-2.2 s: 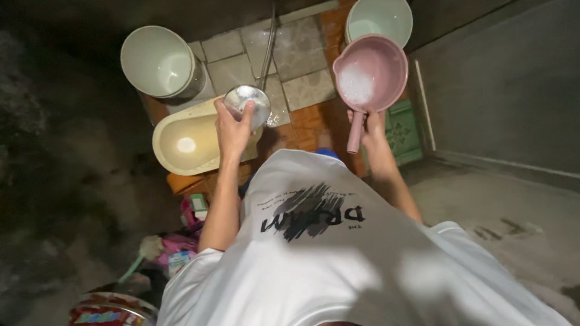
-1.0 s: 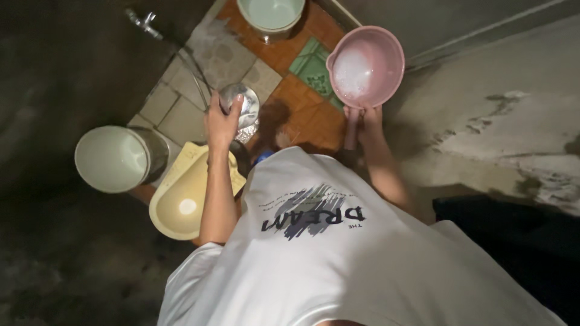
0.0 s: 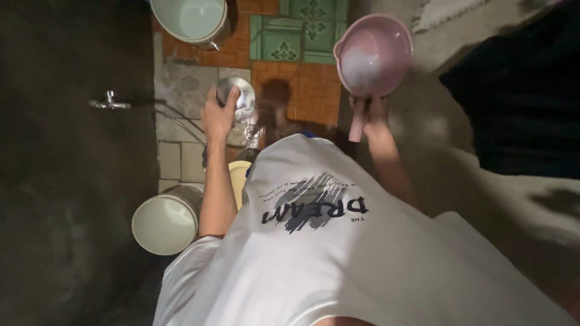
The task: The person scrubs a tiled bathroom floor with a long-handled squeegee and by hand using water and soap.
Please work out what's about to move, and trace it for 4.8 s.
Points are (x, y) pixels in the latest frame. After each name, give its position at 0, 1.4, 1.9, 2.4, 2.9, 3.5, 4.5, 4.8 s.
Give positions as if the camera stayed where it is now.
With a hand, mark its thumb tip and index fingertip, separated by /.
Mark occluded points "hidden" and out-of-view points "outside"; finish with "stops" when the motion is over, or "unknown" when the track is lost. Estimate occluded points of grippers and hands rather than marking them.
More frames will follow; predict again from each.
chrome handheld shower head: (237, 98) (271, 81) (299, 95) (321, 102) (311, 97) (283, 92) (249, 74) (247, 56)
pink plastic water dipper: (374, 57) (392, 96) (391, 100) (390, 98) (380, 89) (354, 72) (307, 27) (305, 1)
left hand: (236, 91)/(220, 90) (269, 73)/(250, 61) (299, 95)/(279, 79) (323, 101)/(303, 82) (312, 97)/(294, 80) (285, 91)/(261, 79) (251, 73)/(228, 70) (249, 53)/(223, 48)
right hand: (374, 86)/(368, 82) (386, 126)/(388, 118) (386, 129)/(377, 125) (383, 130)/(381, 122) (373, 121)/(371, 115) (356, 106)/(356, 100) (317, 64)/(318, 49) (312, 40)/(307, 25)

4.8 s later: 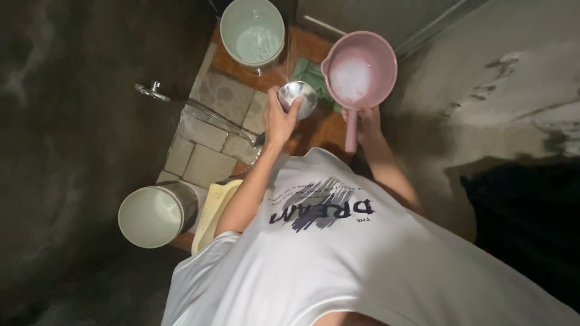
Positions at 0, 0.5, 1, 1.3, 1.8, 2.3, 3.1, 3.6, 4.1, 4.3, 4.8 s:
chrome handheld shower head: (297, 100) (299, 85) (288, 78) (279, 92) (266, 138) (249, 173) (258, 151) (255, 153) (253, 152) (251, 158) (246, 171)
pink plastic water dipper: (360, 72) (347, 35) (326, 9) (307, 15) (271, 44) (233, 74) (243, 71) (245, 66) (246, 70) (244, 74) (235, 83)
left hand: (300, 99)/(279, 86) (301, 83)/(277, 76) (290, 75)/(265, 82) (281, 88)/(259, 101) (266, 133)/(252, 149) (247, 171)/(236, 189) (259, 149)/(246, 162) (252, 150)/(242, 165) (253, 149)/(241, 163) (251, 156)/(239, 168) (245, 169)/(235, 183)
right hand: (355, 104)/(355, 91) (350, 73)/(353, 63) (339, 42)/(338, 31) (325, 46)/(322, 32) (295, 58)/(290, 55) (267, 79)/(259, 66) (271, 77)/(266, 71) (273, 74)/(268, 70) (277, 77)/(271, 70) (276, 79)/(270, 71) (269, 84)/(263, 76)

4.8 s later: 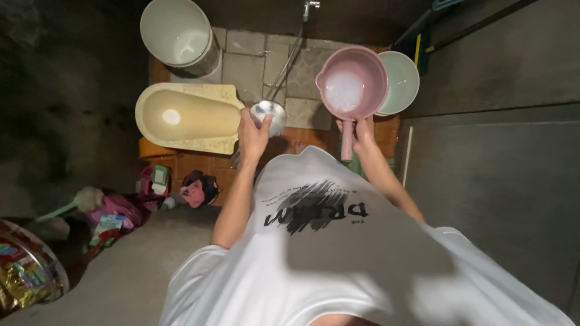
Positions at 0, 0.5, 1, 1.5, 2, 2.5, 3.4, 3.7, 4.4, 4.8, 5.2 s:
chrome handheld shower head: (268, 118) (270, 117) (282, 101) (287, 99) (283, 92) (281, 88) (295, 70) (296, 62) (295, 44) (301, 37) (301, 36)
pink plastic water dipper: (353, 83) (354, 83) (361, 84) (334, 78) (322, 79) (311, 92) stops
left hand: (270, 116)/(251, 110) (271, 115)/(253, 106) (283, 97)/(262, 90) (288, 96)/(271, 94) (284, 92)/(271, 87) (282, 88)/(271, 84) (297, 71)/(285, 64) (298, 61)/(284, 53) (296, 41)/(284, 31) (301, 36)/(289, 27) (302, 34)/(289, 27)
right hand: (353, 114)/(358, 106) (352, 114)/(358, 106) (364, 108)/(364, 105) (343, 100)/(336, 98) (325, 100)/(322, 99) (311, 105)/(313, 102) (315, 66)/(323, 58) (314, 42)/(319, 33) (322, 12)/(328, 7) outside/(315, 1) outside/(313, 3)

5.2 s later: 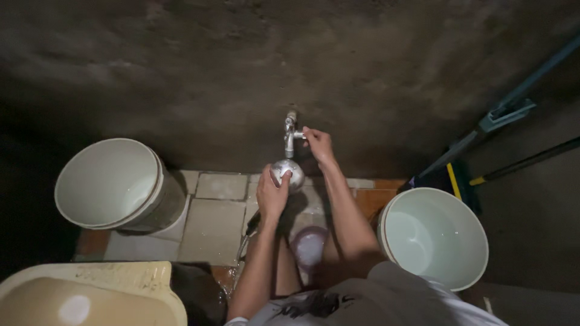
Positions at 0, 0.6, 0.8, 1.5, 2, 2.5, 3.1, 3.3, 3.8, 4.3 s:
chrome handheld shower head: (287, 175) (287, 178) (288, 179) (277, 181) (274, 180) (281, 182) (309, 173) (370, 160) (491, 59) outside
left hand: (288, 173)/(269, 165) (289, 176)/(268, 169) (290, 179)/(270, 172) (279, 178)/(258, 172) (275, 177)/(254, 172) (284, 181)/(265, 172) (304, 150)/(302, 146) (375, 121)/(374, 125) outside/(488, 9) outside
right hand: (305, 129)/(302, 136) (304, 130)/(304, 129) (302, 132)/(306, 134) (300, 131)/(304, 129) (301, 133)/(305, 128) (303, 133)/(307, 135) (307, 210)/(302, 191) (324, 195)/(332, 158) (456, 97)/(469, 93) outside

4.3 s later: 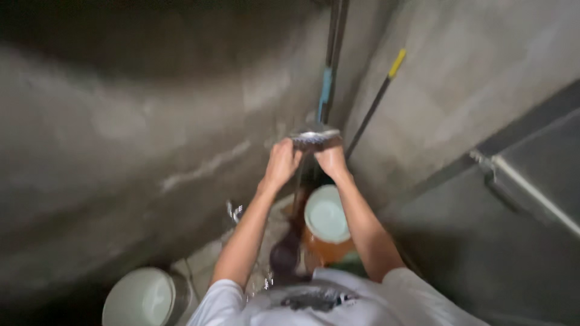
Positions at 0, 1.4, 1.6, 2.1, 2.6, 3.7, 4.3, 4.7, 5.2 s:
chrome handheld shower head: (314, 139) outside outside outside hidden hidden hidden hidden hidden
long-handled floor squeegee brush with yellow grip: (376, 101) (376, 101) (376, 101) (376, 101) (376, 101) (376, 101) (363, 117) (362, 129) (353, 128)
left hand: (300, 152)/(295, 146) outside outside (331, 31)/(321, 2) (333, 129)/(328, 104) (367, 107)/(358, 82) (386, 94)/(385, 84) (383, 110)/(383, 106) (393, 106)/(389, 102)
right hand: (314, 144)/(310, 136) outside outside (336, 41)/(343, 11) (333, 129)/(352, 98) (370, 106)/(382, 81) (385, 105)/(390, 91) (390, 107)/(381, 113) (382, 118)/(378, 114)

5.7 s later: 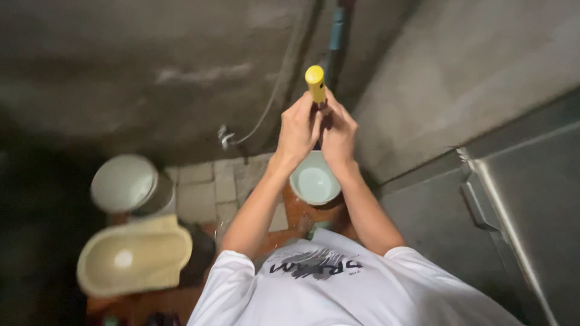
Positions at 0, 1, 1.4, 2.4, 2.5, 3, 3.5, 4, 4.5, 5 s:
long-handled floor squeegee brush with yellow grip: (319, 109) (257, 187) (281, 187) (301, 163) (302, 164) (304, 170) (298, 172) (284, 211) (296, 235) (296, 246)
left hand: (320, 109)/(319, 99) (255, 190)/(246, 178) (284, 189)/(275, 178) (306, 159)/(297, 154) (305, 159)/(296, 154) (306, 166)/(299, 160) (303, 170)/(295, 164) (295, 202)/(287, 200) (317, 233)/(306, 237) (312, 231)/(301, 236)
right hand: (323, 108)/(325, 87) (263, 191)/(243, 181) (284, 187)/(271, 184) (302, 163)/(295, 161) (303, 164)/(295, 161) (304, 171)/(298, 169) (298, 173)/(292, 172) (276, 199)/(275, 204) (287, 231)/(284, 236) (296, 242)/(289, 246)

